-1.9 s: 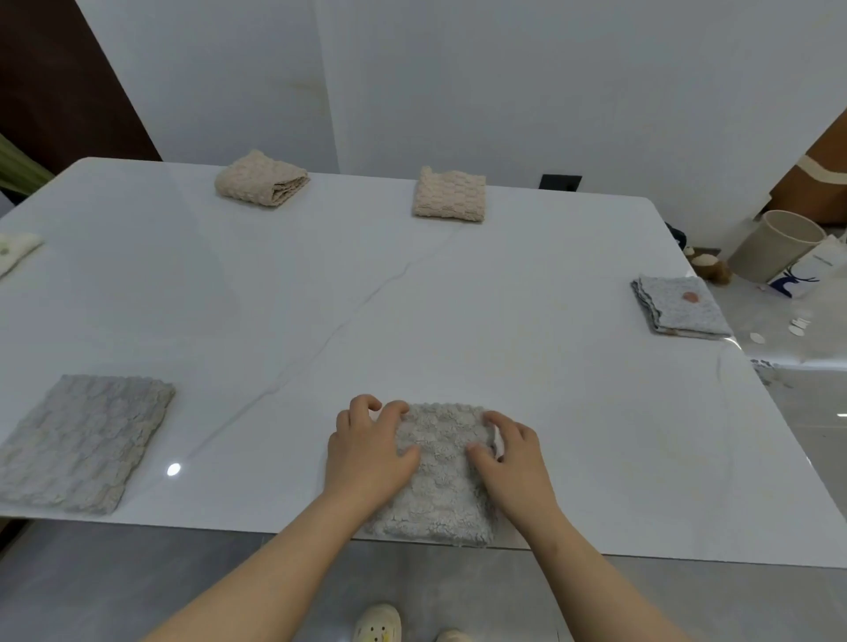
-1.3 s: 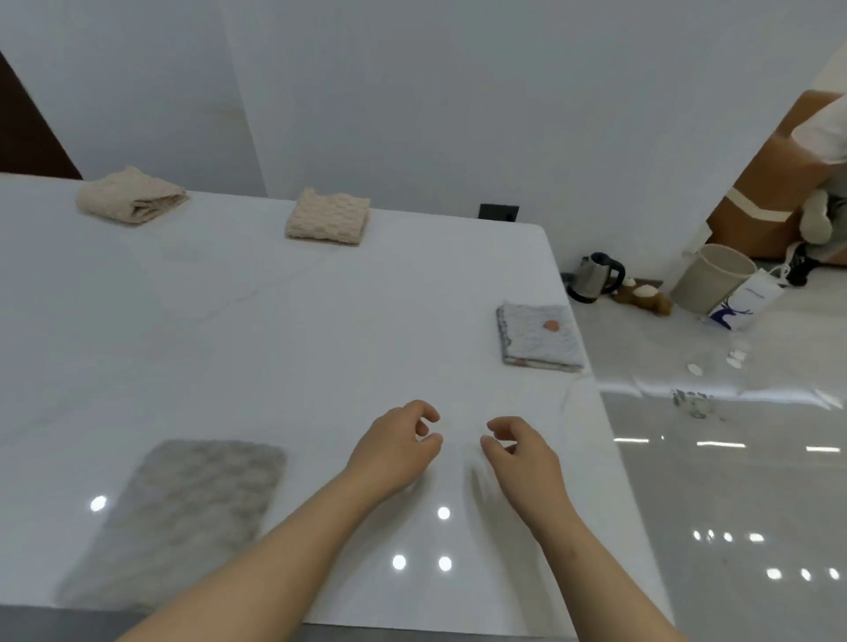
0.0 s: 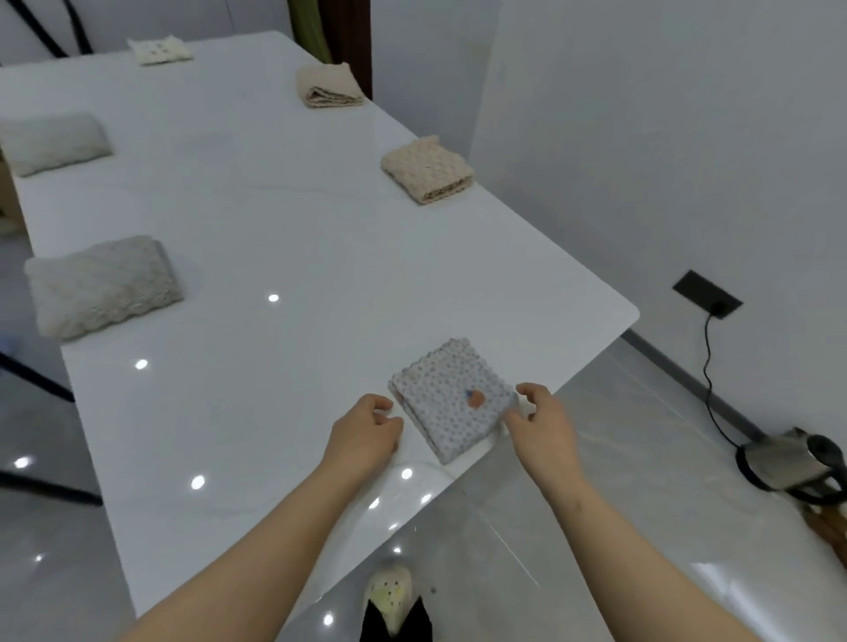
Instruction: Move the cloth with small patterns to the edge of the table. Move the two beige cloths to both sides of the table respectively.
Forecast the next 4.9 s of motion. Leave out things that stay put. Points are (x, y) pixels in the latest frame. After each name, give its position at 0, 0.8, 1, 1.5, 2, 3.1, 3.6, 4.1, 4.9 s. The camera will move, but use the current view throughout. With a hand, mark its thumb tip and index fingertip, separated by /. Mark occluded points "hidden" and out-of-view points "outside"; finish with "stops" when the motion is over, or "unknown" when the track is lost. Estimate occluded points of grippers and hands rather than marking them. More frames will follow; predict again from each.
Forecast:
left hand: (395, 416)/(394, 400) (429, 428)/(433, 440) (427, 430)/(430, 442) (425, 442)/(428, 447) (423, 443)/(426, 448) (558, 296)/(546, 281) (667, 233)/(650, 225) (594, 163)/(579, 161) (478, 151)/(466, 155)
right hand: (504, 407)/(511, 383) (492, 391)/(482, 375) (491, 393)/(482, 375) (490, 398)/(481, 375) (490, 406)/(481, 379) (598, 300)/(591, 282) (692, 238)/(678, 228) (617, 170)/(602, 165) (481, 144)/(465, 148)

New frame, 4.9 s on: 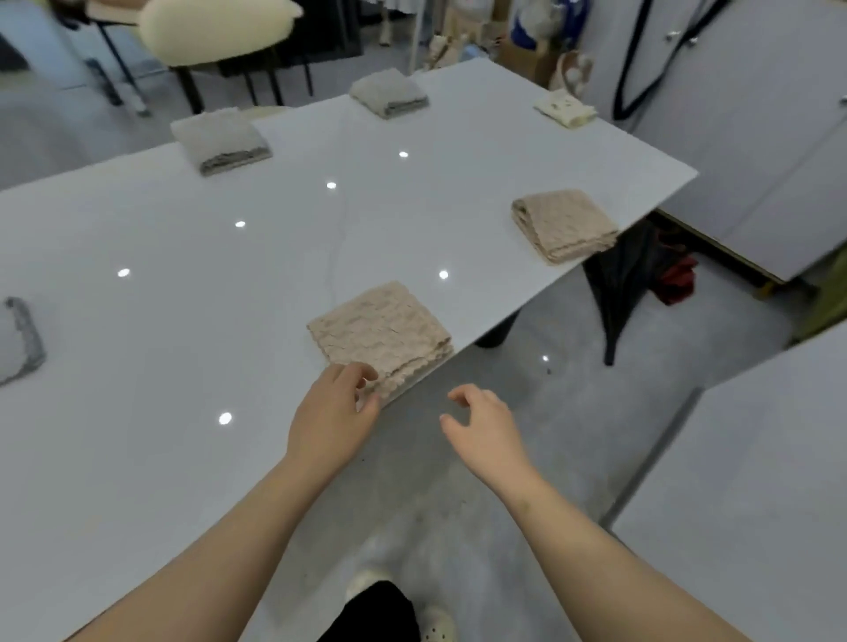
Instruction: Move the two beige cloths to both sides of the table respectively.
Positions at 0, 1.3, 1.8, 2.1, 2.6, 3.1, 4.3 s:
left hand: (373, 383)/(374, 370) (358, 346)/(331, 314) (339, 350)/(328, 351) (330, 326)/(288, 311) (343, 343)/(303, 322) (344, 363)/(301, 328) (461, 259)/(454, 255)
right hand: (442, 410)/(446, 390) (405, 307)/(395, 289) (401, 310)/(398, 304) (398, 304)/(401, 304) (407, 317)/(406, 304) (408, 323)/(405, 311) (480, 247)/(475, 247)

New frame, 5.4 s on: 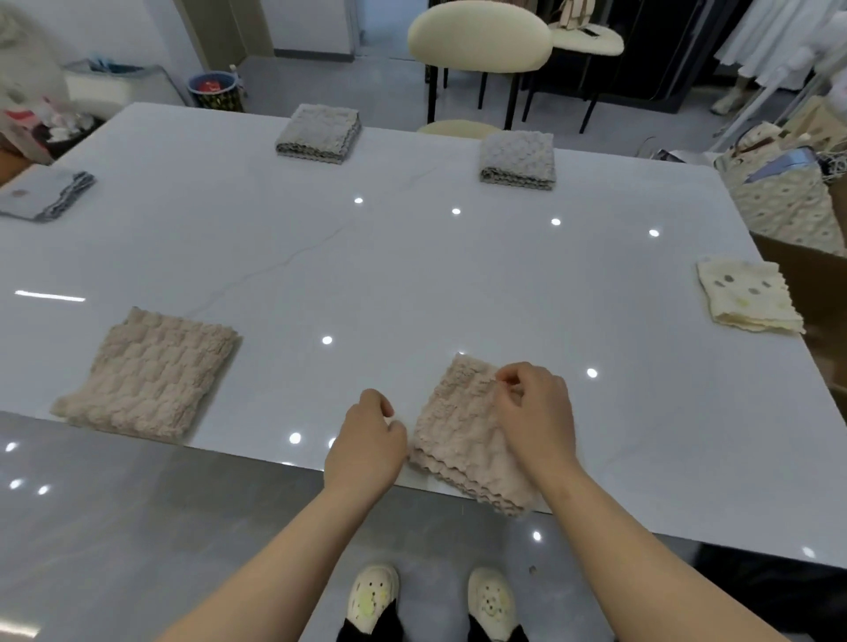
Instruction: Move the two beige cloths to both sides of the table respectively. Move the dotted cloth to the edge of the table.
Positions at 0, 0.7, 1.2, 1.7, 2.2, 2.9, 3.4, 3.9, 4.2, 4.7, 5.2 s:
beige textured cloth: (476, 434) (478, 437) (476, 431) (503, 430) (500, 437) (502, 430) (508, 436) stops
left hand: (389, 420)/(391, 411) (427, 440)/(434, 432) (438, 435)/(420, 406) (463, 421)/(474, 379) (447, 422)/(443, 397) (455, 412)/(457, 374) (460, 419)/(467, 382) (476, 407)/(473, 371) (540, 380)/(536, 352) (611, 365)/(607, 345) (688, 383)/(667, 363)
right hand: (504, 378)/(490, 373) (524, 414)/(523, 385) (522, 412)/(523, 392) (546, 426)/(555, 381) (541, 436)/(548, 384) (539, 426)/(541, 364) (548, 433)/(554, 374) (560, 421)/(567, 378) (601, 397)/(596, 371) (665, 367)/(656, 351) (718, 363)/(694, 350)

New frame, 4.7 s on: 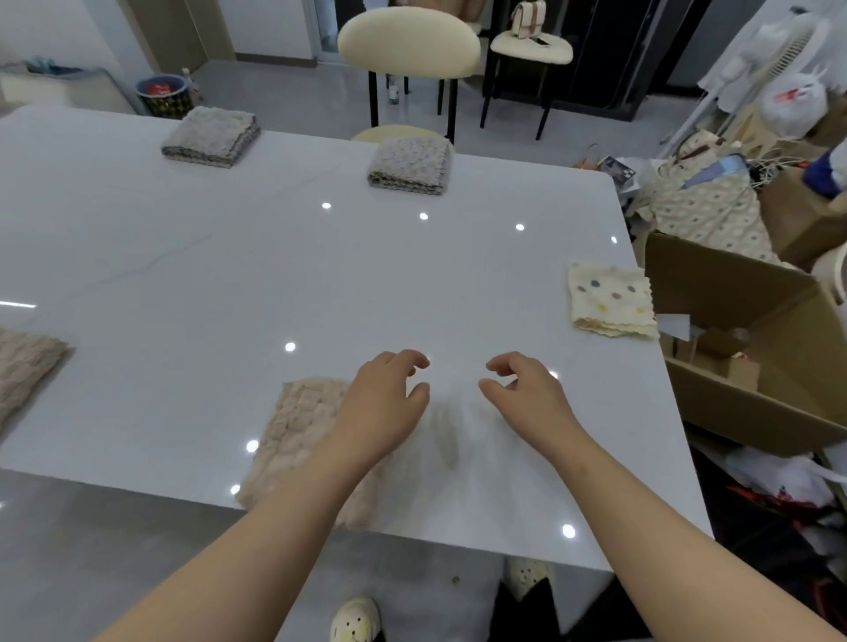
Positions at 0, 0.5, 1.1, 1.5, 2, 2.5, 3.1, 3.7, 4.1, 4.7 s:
cream polka-dot cloth: (611, 300) (611, 300) (611, 300) (611, 300) (616, 304) (618, 312) (590, 310) (602, 302) (614, 292) (627, 288)
left hand: (421, 374)/(428, 353) (509, 391)/(497, 370) (532, 365)/(511, 351) (601, 341)/(574, 333) (569, 314)/(543, 309) (587, 320)/(560, 323) (557, 327)/(538, 315) (606, 326)/(589, 344) (617, 317)/(609, 324) (628, 316)/(633, 318)
right hand: (483, 375)/(483, 359) (545, 370)/(531, 357) (555, 333)/(534, 325) (601, 290)/(578, 291) (587, 296)/(562, 292) (585, 294)/(588, 287) (563, 287)/(532, 282) (591, 282)/(565, 277) (599, 274)/(590, 270) (607, 273)/(609, 260)

